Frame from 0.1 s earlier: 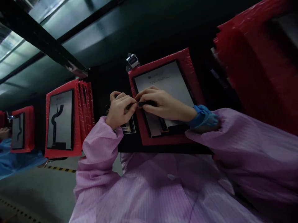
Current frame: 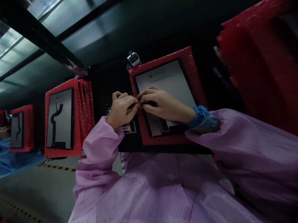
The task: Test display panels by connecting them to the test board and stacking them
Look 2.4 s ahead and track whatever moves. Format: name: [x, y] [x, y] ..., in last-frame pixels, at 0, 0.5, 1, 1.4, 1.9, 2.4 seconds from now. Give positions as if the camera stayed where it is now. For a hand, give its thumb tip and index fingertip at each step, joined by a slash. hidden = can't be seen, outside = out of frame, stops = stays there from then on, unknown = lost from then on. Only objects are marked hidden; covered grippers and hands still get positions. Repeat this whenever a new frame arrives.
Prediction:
silver-backed display panel: [165, 95] [165, 95] [166, 96] [174, 90] [143, 109] [59, 119]
red bubble-wrap sleeve: [167, 97] [167, 97] [168, 100] [187, 89] [146, 109] [61, 121]
orange test ribbon cable: [136, 102] [123, 94] [113, 88] stops
left hand: [137, 103]/[136, 107] [137, 102]/[136, 106] [173, 140]/[172, 115] [165, 133]/[151, 108] [117, 125]/[109, 114] [42, 133]/[39, 130]
right hand: [142, 105]/[140, 108] [140, 105]/[141, 109] [170, 56]/[174, 53] [219, 3]/[217, 18] [190, 39]/[193, 34] [162, 75]/[164, 66]

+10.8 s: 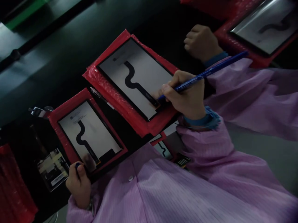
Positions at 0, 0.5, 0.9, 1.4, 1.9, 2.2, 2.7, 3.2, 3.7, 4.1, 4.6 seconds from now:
blue pen: [203, 76] [237, 90] [130, 145] [106, 175] [73, 104] [85, 107] [101, 111] stops
blue pen cap: [78, 167] [80, 173] [99, 177] [82, 217] hidden hidden hidden hidden hidden hidden hidden
orange test ribbon cable: [38, 140] [38, 140] [38, 140] [38, 140] [31, 138] [37, 130] [19, 146] [44, 146] [68, 146] hidden hidden
black curved flex cable: [85, 143] [85, 143] [85, 143] [85, 143] [85, 143] [85, 143] [85, 143] [84, 151] [78, 157] [82, 158] [84, 157]
left hand: [80, 164]/[82, 166] [83, 171]/[85, 166] [104, 181]/[108, 166] [99, 212]/[78, 195] [47, 145]/[35, 139] [45, 141]/[33, 136] [21, 148]/[21, 143] [32, 150]/[39, 144] [58, 151]/[66, 151] [69, 150]/[73, 153] [69, 150]/[74, 153]
right hand: [159, 86]/[173, 92] [211, 85]/[212, 96] [103, 159]/[112, 166] [75, 206]/[69, 210] [78, 108]/[77, 103] [88, 103]/[84, 95] [89, 144]/[80, 123] [86, 154]/[73, 138] [71, 142]/[77, 154] [72, 152]/[81, 153] [74, 152]/[82, 152]

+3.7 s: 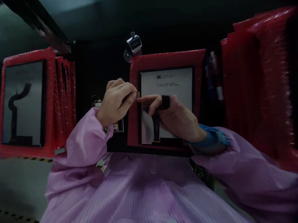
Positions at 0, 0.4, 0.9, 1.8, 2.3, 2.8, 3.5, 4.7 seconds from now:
orange test ribbon cable: [136, 95] hidden hidden hidden hidden [133, 100] [118, 78] [118, 78]
black curved flex cable: [156, 115] [154, 119] [154, 119] [156, 119] [158, 122] [155, 125] [157, 119] hidden
left hand: [136, 92]/[134, 100] [139, 100]/[136, 107] [139, 101]/[137, 108] [144, 103]/[137, 109] [143, 104]/[139, 109] [143, 109]/[136, 97] [121, 129]/[120, 118] unknown
right hand: [173, 92]/[151, 111] [148, 105]/[151, 113] [146, 106]/[149, 112] [146, 106]/[148, 112] [144, 111]/[144, 112] [148, 114]/[143, 111] [205, 88]/[183, 84] [145, 166]/[139, 124]

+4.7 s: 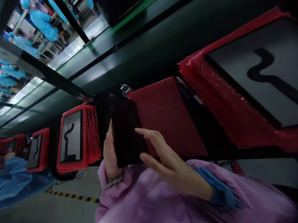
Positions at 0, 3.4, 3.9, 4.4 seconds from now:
silver-backed display panel: hidden [129, 127] [129, 127] [147, 121]
right hand: [139, 155]/[133, 132] [128, 161]/[127, 158] [132, 161]/[127, 157] [149, 163]/[139, 153]

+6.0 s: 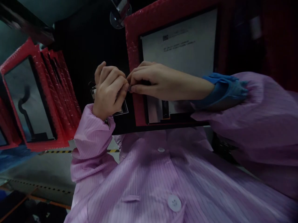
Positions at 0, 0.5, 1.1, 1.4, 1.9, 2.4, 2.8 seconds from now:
black curved flex cable: [165, 103] [165, 83] [163, 83] [163, 81] [164, 82] [167, 55] [182, 61]
left hand: [130, 85]/[127, 89] [140, 106]/[143, 94] [166, 115]/[167, 117] [166, 120]/[167, 121] [162, 114]/[160, 105] [158, 97]/[162, 100] [168, 119]/[168, 110]
right hand: [131, 89]/[130, 94] [195, 17]/[179, 39] [171, 51]/[169, 42] [157, 91]/[154, 48] [167, 66]/[165, 52] [173, 62]/[164, 63] [161, 77]/[172, 80]

